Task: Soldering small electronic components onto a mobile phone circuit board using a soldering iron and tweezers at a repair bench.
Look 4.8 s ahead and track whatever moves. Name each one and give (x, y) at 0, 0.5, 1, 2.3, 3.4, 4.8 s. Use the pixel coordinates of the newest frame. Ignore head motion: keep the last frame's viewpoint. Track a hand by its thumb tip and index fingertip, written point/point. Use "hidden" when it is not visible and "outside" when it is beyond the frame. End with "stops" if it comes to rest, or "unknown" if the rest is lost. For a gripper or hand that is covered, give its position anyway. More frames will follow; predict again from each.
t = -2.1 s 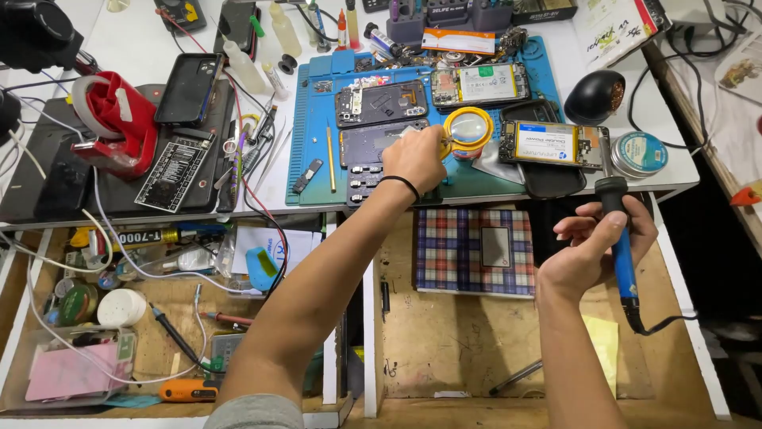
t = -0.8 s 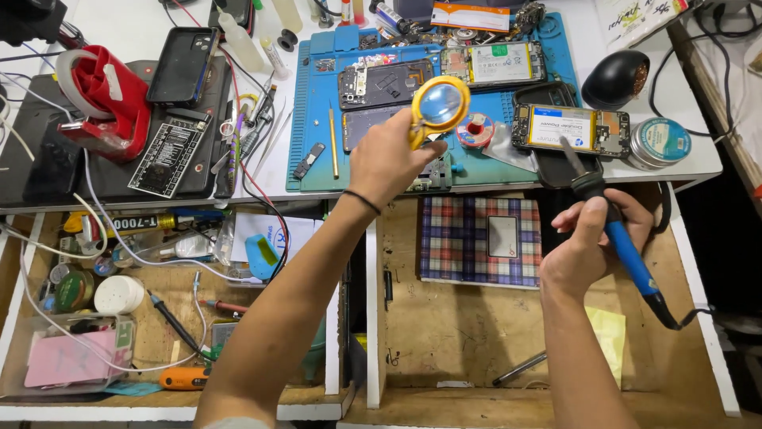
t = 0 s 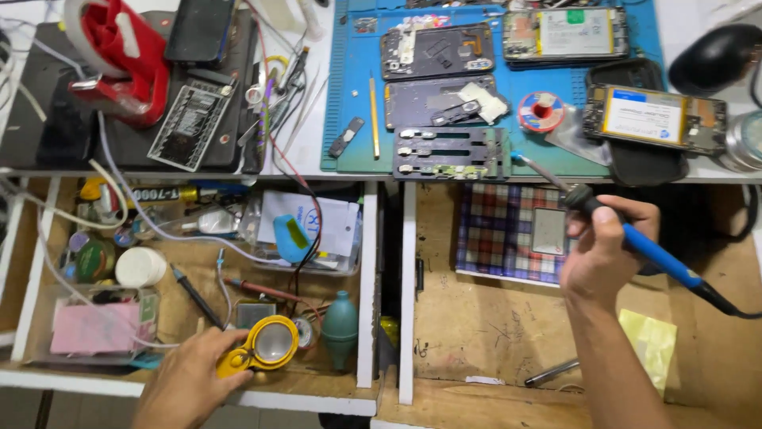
yellow folding magnifying glass: (264, 347) (241, 323) stops
blue-handled soldering iron: (621, 229) hidden hidden (610, 218) (608, 216) outside
metal tweezers: hidden hidden hidden (450, 179) (407, 165) (435, 197)
left hand: (247, 372)/(252, 333) (224, 298)/(236, 269) (248, 289)/(253, 283) (428, 185)/(434, 179) (430, 205)/(418, 148) (449, 196)/(454, 172)
right hand: (603, 208)/(607, 205) (608, 237)/(615, 223) unknown

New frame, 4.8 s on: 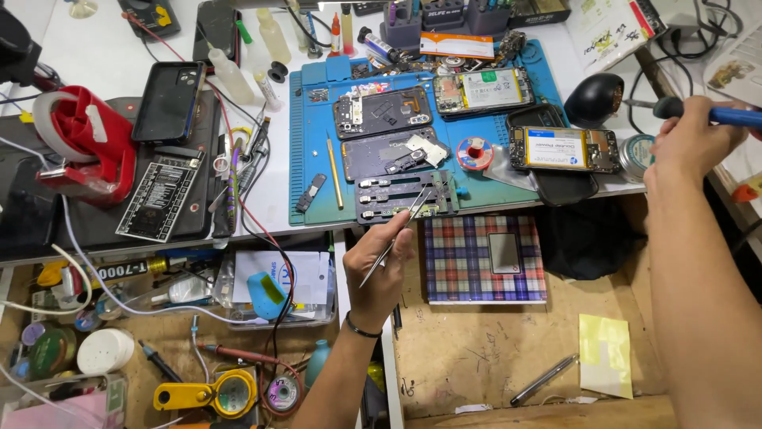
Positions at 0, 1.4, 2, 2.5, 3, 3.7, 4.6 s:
blue-handled soldering iron: (717, 114) (536, 237) (531, 240) (529, 240) (529, 240) (533, 238) (536, 237)
left hand: (406, 235)/(407, 214) (405, 224)/(409, 211) stops
right hand: (694, 110)/(714, 109) (517, 213)/(514, 216) (512, 221)/(512, 220) (509, 220)/(509, 219) (510, 220)/(509, 220) (514, 216)/(513, 218) (517, 215)/(516, 220)

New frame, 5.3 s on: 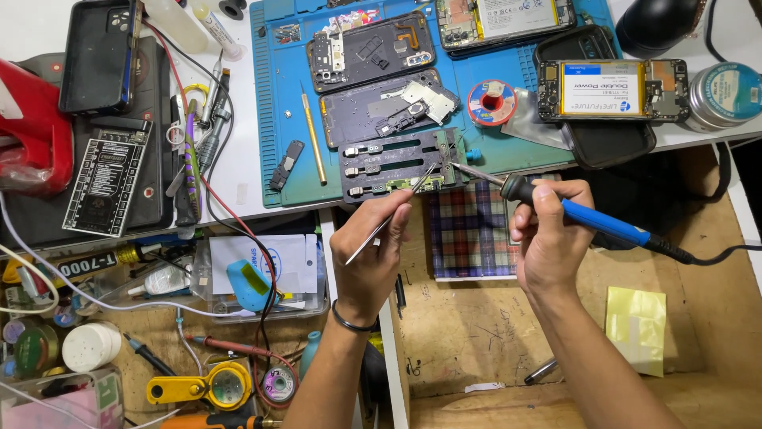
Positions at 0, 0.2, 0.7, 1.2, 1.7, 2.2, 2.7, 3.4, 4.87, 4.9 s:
blue-handled soldering iron: (566, 209) (565, 209) (564, 208) (568, 211) (585, 212) (592, 220) (550, 236) (543, 248) stops
metal tweezers: (391, 216) (391, 216) (390, 216) (389, 215) (382, 222) (358, 224) (363, 221) (374, 199) (383, 209) (383, 209)
left hand: (404, 205)/(411, 189) (404, 205)/(411, 189) (403, 205)/(410, 189) (400, 205)/(408, 188) (398, 207)/(403, 191) (374, 217)/(383, 191) (354, 263)/(372, 202) (351, 220)/(362, 199) (354, 228)/(372, 208) (355, 228)/(372, 208)
right hand: (543, 181)/(543, 189) (542, 181)/(543, 187) (541, 180)/(541, 186) (546, 182)/(545, 189) (575, 186)/(572, 210) (578, 197)/(570, 193) (519, 222)/(532, 217) (514, 238)/(522, 231) (514, 231)/(524, 226) (514, 231)/(524, 226)

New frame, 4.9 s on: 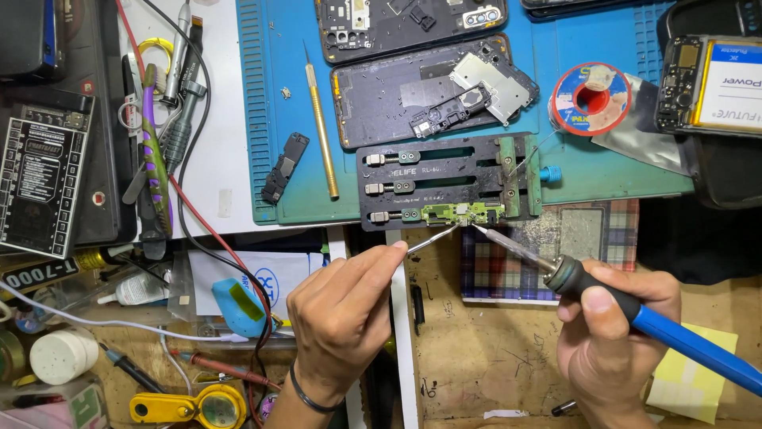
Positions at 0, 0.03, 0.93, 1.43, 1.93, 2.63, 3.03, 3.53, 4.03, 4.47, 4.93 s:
left hand: (375, 269)/(403, 247) (377, 269)/(403, 248) (380, 268)/(403, 248) (383, 267)/(403, 247) (380, 268)/(403, 249) (385, 267)/(402, 249) (387, 267)/(402, 249) stops

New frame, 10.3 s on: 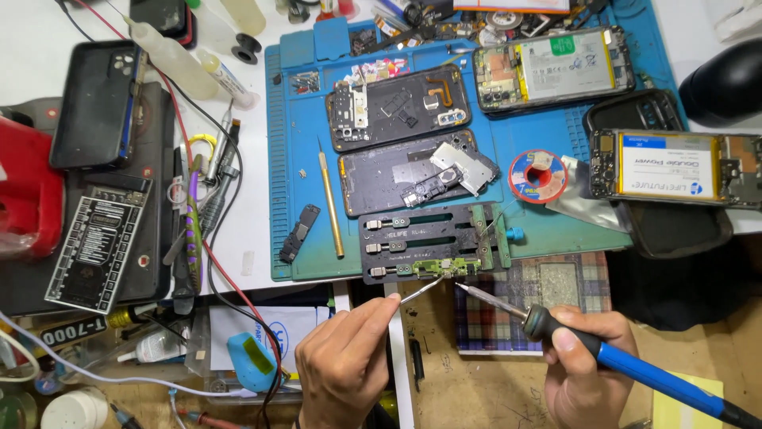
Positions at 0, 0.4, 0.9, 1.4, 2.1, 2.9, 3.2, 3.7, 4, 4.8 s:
blue-handled soldering iron: (601, 353) (616, 339) (653, 339) (700, 316) (691, 292) (617, 287) (621, 290) (613, 292) (610, 288) (622, 292)
metal tweezers: (407, 298) (391, 299) (391, 303) (406, 308) (406, 302) (405, 306) (402, 306) (397, 304) stops
right hand: (562, 332)/(565, 325) (582, 316)/(578, 306) (621, 311)/(621, 298) (663, 285)/(670, 270) (658, 253)/(661, 262) (582, 265)/(585, 267) (587, 259)/(588, 259) (574, 259)/(577, 259) (572, 259)/(571, 260) (582, 260)/(583, 264)

